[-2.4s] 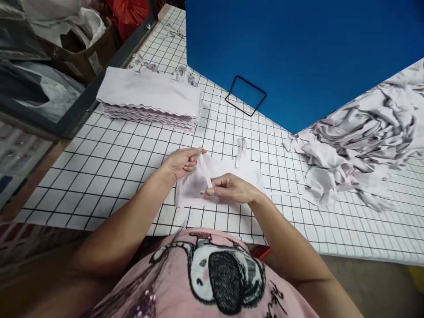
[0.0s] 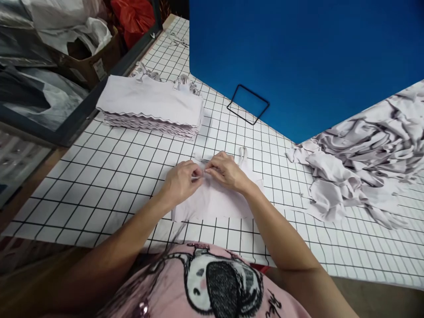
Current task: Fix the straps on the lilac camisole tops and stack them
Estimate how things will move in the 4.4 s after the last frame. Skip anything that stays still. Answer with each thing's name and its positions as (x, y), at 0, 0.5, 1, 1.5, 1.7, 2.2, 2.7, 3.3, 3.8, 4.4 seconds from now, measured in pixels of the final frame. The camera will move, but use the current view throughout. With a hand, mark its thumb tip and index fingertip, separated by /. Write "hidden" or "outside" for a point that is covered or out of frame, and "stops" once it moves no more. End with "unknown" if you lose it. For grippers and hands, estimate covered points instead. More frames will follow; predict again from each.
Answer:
lilac camisole top: (216, 196) (219, 202) (219, 202) (221, 203) (221, 203) (222, 203) (222, 198) (214, 194) (211, 183) (219, 186)
left hand: (204, 180)/(202, 180) (205, 182)/(202, 182) (204, 181)/(200, 185) (204, 181)/(200, 185) (204, 181)/(201, 185) (207, 181)/(203, 183) (207, 180)/(204, 183) (202, 175)/(200, 176) (185, 199)/(173, 197) (168, 208)/(157, 206)
right hand: (207, 171)/(207, 173) (205, 177)/(203, 178) (204, 179)/(204, 180) (204, 178)/(204, 179) (205, 178)/(205, 180) (208, 178)/(209, 182) (205, 153)/(204, 152) (201, 143)/(201, 142) (259, 197)/(266, 200) (294, 198)/(292, 205)

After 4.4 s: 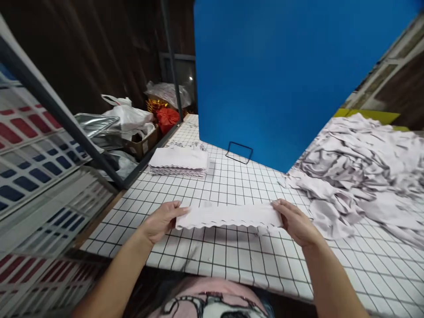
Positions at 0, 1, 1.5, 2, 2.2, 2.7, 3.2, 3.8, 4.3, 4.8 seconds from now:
lilac camisole top: (229, 216) (177, 152) (185, 152) (179, 164) stops
bunch of crumpled lilac camisoles: (328, 203) (328, 203) (328, 203) (324, 195) (327, 197) (326, 203) (307, 212) (254, 231) (285, 252) (299, 233)
left hand: (192, 209)/(185, 213) (159, 154)/(153, 155) (163, 155)/(162, 152) (223, 183)/(224, 179) (255, 198)/(256, 192) (327, 201)/(318, 181) (301, 207)/(300, 204) (228, 216)/(229, 210) unknown
right hand: (273, 202)/(277, 211) (204, 154)/(208, 157) (203, 161)/(205, 158) (311, 190)/(327, 188) (315, 194)/(324, 192) (339, 191)/(354, 195) (319, 200)/(322, 206) (261, 229)/(268, 214) (240, 247)/(240, 218) (255, 216)/(252, 211)

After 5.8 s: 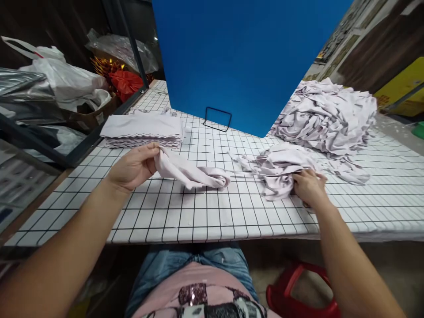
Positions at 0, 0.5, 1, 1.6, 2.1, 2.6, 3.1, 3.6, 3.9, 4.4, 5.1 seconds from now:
lilac camisole top: (189, 173) (165, 197) (174, 194) (167, 177) (184, 72) (190, 188) (196, 187) (196, 189) (196, 188) (194, 188) (198, 187)
left hand: (166, 153)/(167, 155) (138, 172)/(133, 182) (155, 212)/(149, 203) (110, 175)/(110, 176) (75, 63)/(76, 59) (149, 199)/(146, 194) (196, 181)/(197, 180) (217, 158)/(216, 160) (216, 157)/(217, 159) (214, 159)/(216, 161) (223, 167)/(227, 169)
right hand: (290, 181)/(285, 182) (208, 187)/(210, 188) (200, 184)/(199, 177) (219, 152)/(221, 156) (261, 48)/(255, 48) (239, 199)/(232, 194) (228, 162)/(229, 166) (221, 150)/(221, 158) (211, 150)/(219, 155) (234, 166)/(226, 160) (236, 168)/(225, 154)

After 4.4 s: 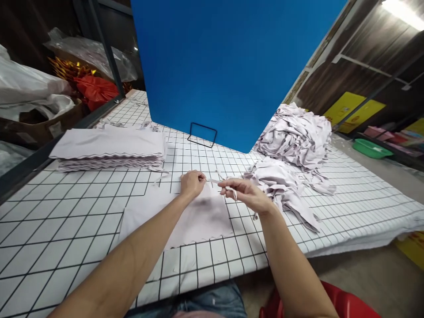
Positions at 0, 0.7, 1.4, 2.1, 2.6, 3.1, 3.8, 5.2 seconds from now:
left hand: (204, 179)/(206, 181) (216, 191)/(219, 192) (219, 196)/(214, 198) (198, 207)/(194, 201) (202, 201)/(201, 204) (203, 202)/(200, 207) stops
right hand: (229, 193)/(220, 185) (229, 192)/(217, 177) (212, 194)/(205, 182) (205, 196)/(205, 199) (205, 196)/(205, 199) (205, 199)/(204, 201) (204, 194)/(204, 199) (205, 199)/(203, 202)

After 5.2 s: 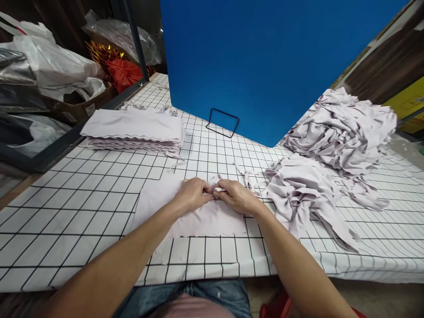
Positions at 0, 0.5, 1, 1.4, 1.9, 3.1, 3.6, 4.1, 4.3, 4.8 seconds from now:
lilac camisole top: (192, 212) (192, 212) (190, 204) (189, 206) (192, 206) (171, 220) (187, 211) (186, 215) (185, 214) (179, 215)
left hand: (215, 196)/(210, 201) (216, 195)/(210, 199) (216, 192)/(219, 178) (226, 201)/(224, 181) (230, 201)/(226, 181) unknown
right hand: (218, 193)/(216, 195) (227, 184)/(221, 181) (216, 154)/(223, 158) (215, 157)/(223, 162) (202, 152)/(203, 154) (157, 190)/(145, 197) (161, 174)/(175, 178) (181, 210)/(179, 207) (191, 212)/(188, 213) (182, 199)/(187, 200)

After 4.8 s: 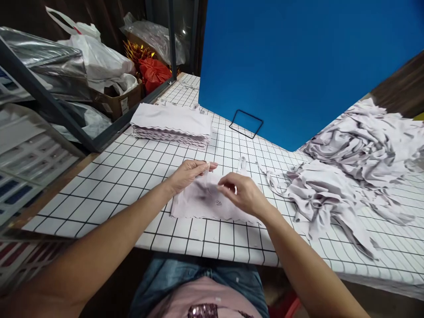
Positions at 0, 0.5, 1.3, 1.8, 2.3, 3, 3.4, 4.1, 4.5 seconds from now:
left hand: (211, 164)/(217, 169) (205, 158)/(208, 164) (208, 159)/(211, 164) (203, 155)/(205, 158) (205, 156)/(207, 149) (213, 169)/(213, 169) (209, 170)/(212, 173) (207, 183)/(205, 183) (209, 182)/(208, 186)
right hand: (220, 185)/(221, 187) (209, 192)/(213, 194) (204, 176)/(204, 177) (222, 192)/(221, 195) (216, 172)/(217, 176) (212, 164)/(215, 168) (212, 164)/(208, 160) (214, 174)/(215, 177) (211, 180)/(213, 182)

